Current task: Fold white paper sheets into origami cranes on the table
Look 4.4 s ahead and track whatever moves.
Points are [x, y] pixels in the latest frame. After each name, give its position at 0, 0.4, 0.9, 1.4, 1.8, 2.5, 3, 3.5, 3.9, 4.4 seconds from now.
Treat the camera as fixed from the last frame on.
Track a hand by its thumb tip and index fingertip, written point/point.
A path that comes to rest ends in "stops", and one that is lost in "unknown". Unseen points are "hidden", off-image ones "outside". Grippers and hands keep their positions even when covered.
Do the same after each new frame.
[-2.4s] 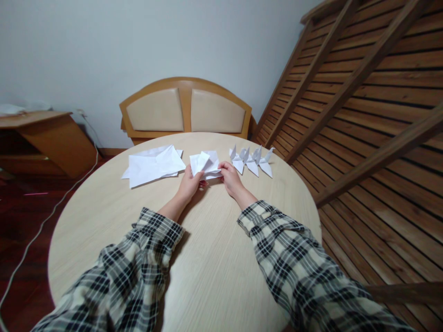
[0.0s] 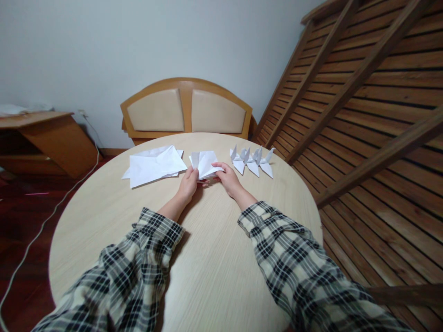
partly folded white origami paper: [206, 165] [206, 164] [205, 167] [208, 172] [211, 181] [212, 186] [213, 187] [213, 191] stops
left hand: [200, 169]/[201, 169] [201, 172]/[202, 175] [196, 169]/[188, 156] [200, 177]/[192, 162] [199, 185]/[204, 181] [201, 192]/[205, 185] [204, 194]/[211, 185] [203, 193]/[211, 186] [202, 189]/[209, 188] [203, 184]/[204, 184]
right hand: [216, 174]/[212, 165] [217, 171]/[215, 164] [217, 170]/[215, 166] [219, 173]/[216, 171] [223, 184]/[217, 179] [223, 186]/[218, 183] [223, 189]/[217, 183] [221, 188]/[217, 188] [223, 188]/[218, 189] [224, 184]/[216, 186]

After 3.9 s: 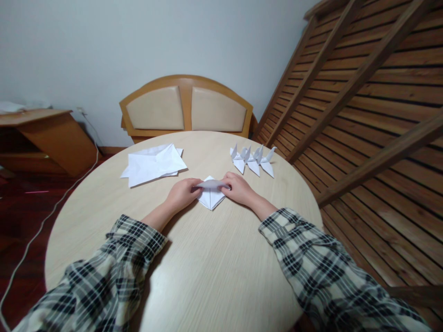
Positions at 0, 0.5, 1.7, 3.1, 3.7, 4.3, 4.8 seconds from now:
left hand: [200, 189]/[207, 188] [201, 184]/[202, 184] [198, 175]/[200, 174] [203, 183]/[203, 182] [203, 182]/[203, 181] [203, 177]/[198, 185] [201, 182]/[201, 177]
right hand: [221, 188]/[216, 189] [223, 184]/[214, 186] [219, 179]/[217, 180] [217, 182]/[214, 178] [219, 184]/[216, 184] [216, 185]/[214, 188] [220, 182]/[219, 186]

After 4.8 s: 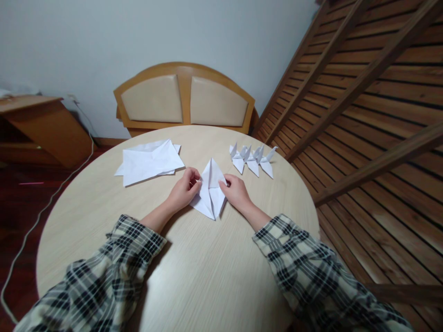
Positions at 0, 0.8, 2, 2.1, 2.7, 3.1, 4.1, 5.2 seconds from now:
left hand: [201, 182]/[201, 177] [203, 189]/[207, 182] [202, 191]/[205, 183] [202, 191]/[206, 183] [204, 190]/[205, 184] [201, 180]/[198, 169] [204, 170]/[203, 172] [205, 165]/[205, 176]
right hand: [220, 182]/[219, 186] [221, 182]/[219, 182] [221, 183]/[215, 179] [220, 183]/[214, 180] [219, 184]/[215, 182] [215, 187]/[211, 186] [214, 184]/[214, 192] [211, 184]/[213, 187]

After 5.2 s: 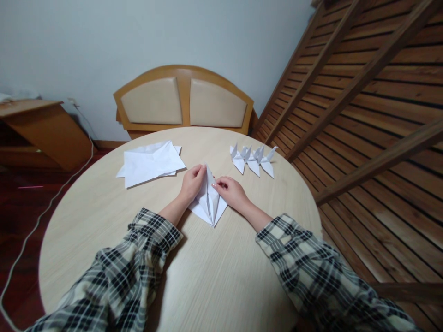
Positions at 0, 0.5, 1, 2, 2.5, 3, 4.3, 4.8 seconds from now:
left hand: [206, 166]/[207, 177] [208, 165]/[212, 173] [209, 166]/[212, 173] [208, 187]/[200, 196] [203, 193]/[199, 195] [202, 194]/[197, 196] [203, 195]/[197, 195] [200, 200]/[200, 201]
right hand: [213, 185]/[214, 188] [212, 184]/[215, 189] [213, 183]/[215, 190] [216, 183]/[219, 188] [217, 187]/[217, 185] [226, 198]/[220, 195] [218, 199]/[217, 198] [218, 198]/[217, 197]

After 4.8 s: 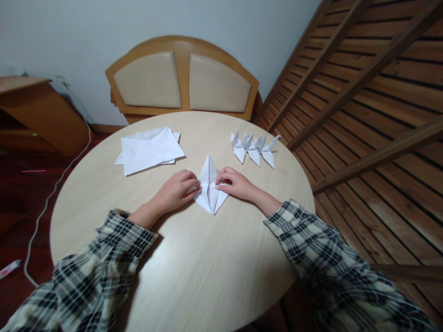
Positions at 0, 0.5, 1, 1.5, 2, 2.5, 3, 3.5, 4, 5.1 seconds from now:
left hand: [198, 189]/[199, 190] [198, 197]/[205, 197] [207, 200]/[206, 196] [209, 209]/[206, 196] [212, 205]/[206, 197] [211, 201]/[207, 192] [211, 202]/[208, 186] [209, 202]/[208, 185] [209, 202]/[209, 185] [206, 199]/[206, 183]
right hand: [216, 187]/[216, 186] [216, 188]/[215, 187] [216, 188]/[216, 187] [213, 198]/[214, 188] [211, 207]/[213, 189] [213, 194]/[213, 186] [213, 194]/[211, 178] [210, 196]/[208, 176] [214, 185]/[209, 176] [216, 180]/[220, 184]

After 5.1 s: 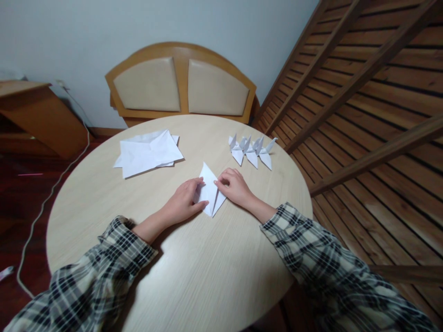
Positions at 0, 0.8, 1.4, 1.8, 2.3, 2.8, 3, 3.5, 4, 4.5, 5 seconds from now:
partly folded white origami paper: [209, 190] [208, 185] [202, 182] [202, 186] [203, 192] [206, 190] [207, 192] [209, 194] stops
left hand: [205, 201]/[205, 185] [207, 183]/[206, 185] [201, 178]/[208, 181] [199, 179]/[202, 178] [201, 183]/[201, 183] [194, 183]/[197, 170] [202, 193]/[208, 179] [206, 200]/[212, 189] [206, 200]/[212, 190] [209, 207]/[213, 190] [210, 216]/[212, 189]
right hand: [215, 181]/[219, 186] [209, 188]/[203, 186] [208, 197]/[206, 171] [217, 179]/[214, 167] [213, 185]/[211, 186] [215, 183]/[211, 182] [214, 182]/[212, 180] [220, 183]/[214, 185] [224, 189]/[217, 188] stops

